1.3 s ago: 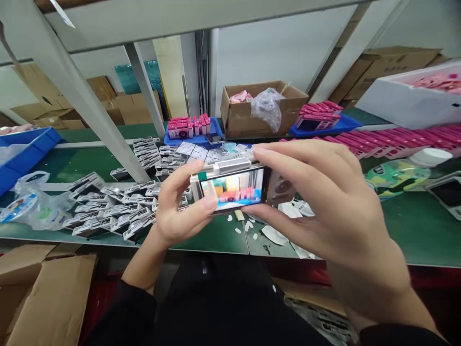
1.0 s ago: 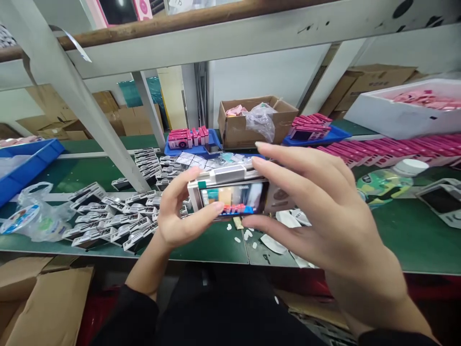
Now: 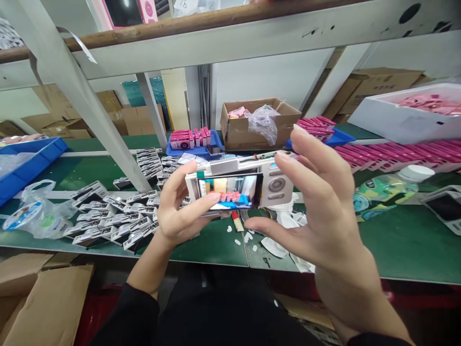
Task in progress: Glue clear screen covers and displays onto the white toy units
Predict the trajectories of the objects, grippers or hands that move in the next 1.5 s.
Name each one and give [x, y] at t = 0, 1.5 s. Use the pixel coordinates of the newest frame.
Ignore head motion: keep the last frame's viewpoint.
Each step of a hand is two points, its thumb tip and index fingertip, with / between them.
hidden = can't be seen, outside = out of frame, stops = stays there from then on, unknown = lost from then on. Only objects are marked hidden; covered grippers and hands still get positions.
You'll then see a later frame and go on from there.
white toy camera with flip screen: [240, 186] [222, 254]
left hand: [222, 204]/[221, 192] [216, 287]/[201, 241]
right hand: [244, 211]/[271, 144] [217, 239]/[230, 254]

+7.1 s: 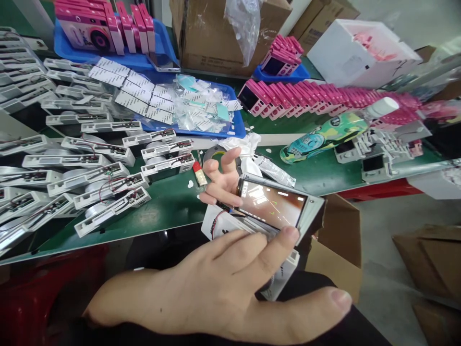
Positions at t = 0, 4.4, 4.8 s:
white toy camera with flip screen: [259, 231] [214, 219] [193, 216]
left hand: [275, 287]/[339, 285] [210, 238]/[213, 225] [195, 247]/[192, 215]
right hand: [260, 183]/[229, 152] [206, 203]/[192, 198] [192, 198]/[197, 201]

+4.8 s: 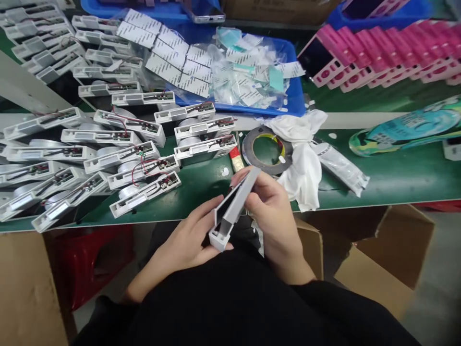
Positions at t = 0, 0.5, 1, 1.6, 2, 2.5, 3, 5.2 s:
white toy camera with flip screen: [233, 211] [232, 218] [228, 221] [225, 206] [221, 204] [222, 197] [227, 198] hidden
left hand: [228, 244]/[230, 210] [204, 254]/[205, 195] [201, 255]/[200, 189] [222, 237]/[199, 177] [215, 225]/[192, 182] [218, 225]/[198, 175] [217, 210]/[216, 178] unknown
right hand: [242, 193]/[241, 195] [240, 189]/[241, 195] [237, 209]/[240, 213] [230, 234]/[244, 172] [227, 221]/[225, 179] [232, 218]/[232, 173] [238, 214]/[242, 180] unknown

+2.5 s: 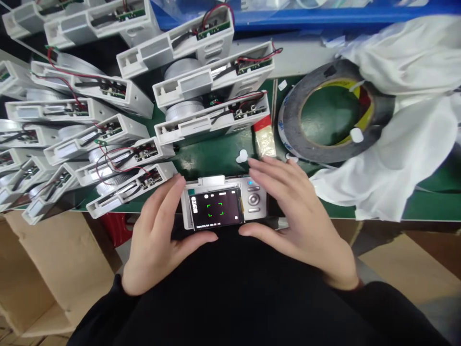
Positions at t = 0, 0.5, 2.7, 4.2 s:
left hand: [216, 235]/[185, 174] [218, 215]/[217, 173] unknown
right hand: [236, 230]/[244, 168] [246, 228]/[260, 177] unknown

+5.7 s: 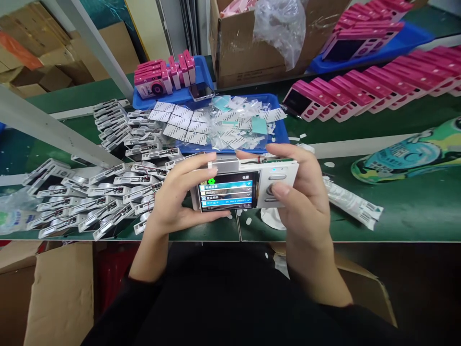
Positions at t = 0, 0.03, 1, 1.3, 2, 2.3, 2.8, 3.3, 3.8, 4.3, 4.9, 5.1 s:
white toy camera with flip screen: [242, 185] [242, 186] [243, 186] [243, 187] [242, 190] [244, 192] [245, 194] [250, 196] stops
left hand: [231, 220]/[220, 169] [231, 220]/[220, 170] [233, 218]/[221, 169] [235, 219]/[224, 170] [234, 221]/[224, 175] [234, 223]/[224, 176] [235, 225]/[224, 175] [239, 224]/[232, 179] stops
right hand: [270, 186]/[270, 150] [270, 188]/[270, 149] [255, 205]/[270, 143] [255, 209]/[271, 145] [260, 207]/[271, 146] [267, 206]/[272, 147] [267, 214]/[279, 149] [277, 194]/[272, 153] [275, 188]/[270, 155] [272, 196]/[268, 152] [270, 196]/[269, 152] [268, 197]/[268, 152]

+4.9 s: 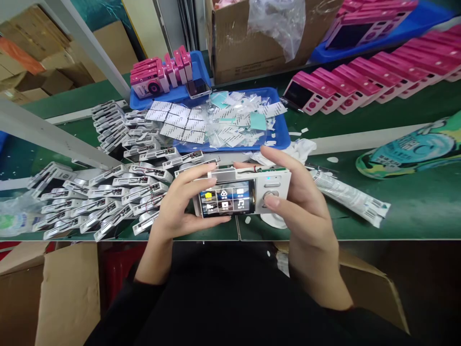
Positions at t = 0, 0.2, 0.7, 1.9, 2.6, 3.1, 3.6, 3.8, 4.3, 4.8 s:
white toy camera with flip screen: [241, 194] [240, 194] [238, 194] [244, 173] stops
left hand: [232, 220]/[221, 178] [232, 220]/[221, 179] [231, 221]/[218, 179] [237, 193]/[227, 161] [239, 197]/[230, 165] stops
right hand: [261, 197]/[260, 152] [260, 198]/[259, 151] [253, 212]/[262, 151] [261, 176]/[257, 129] [257, 180]/[261, 145] [258, 176]/[259, 142] stops

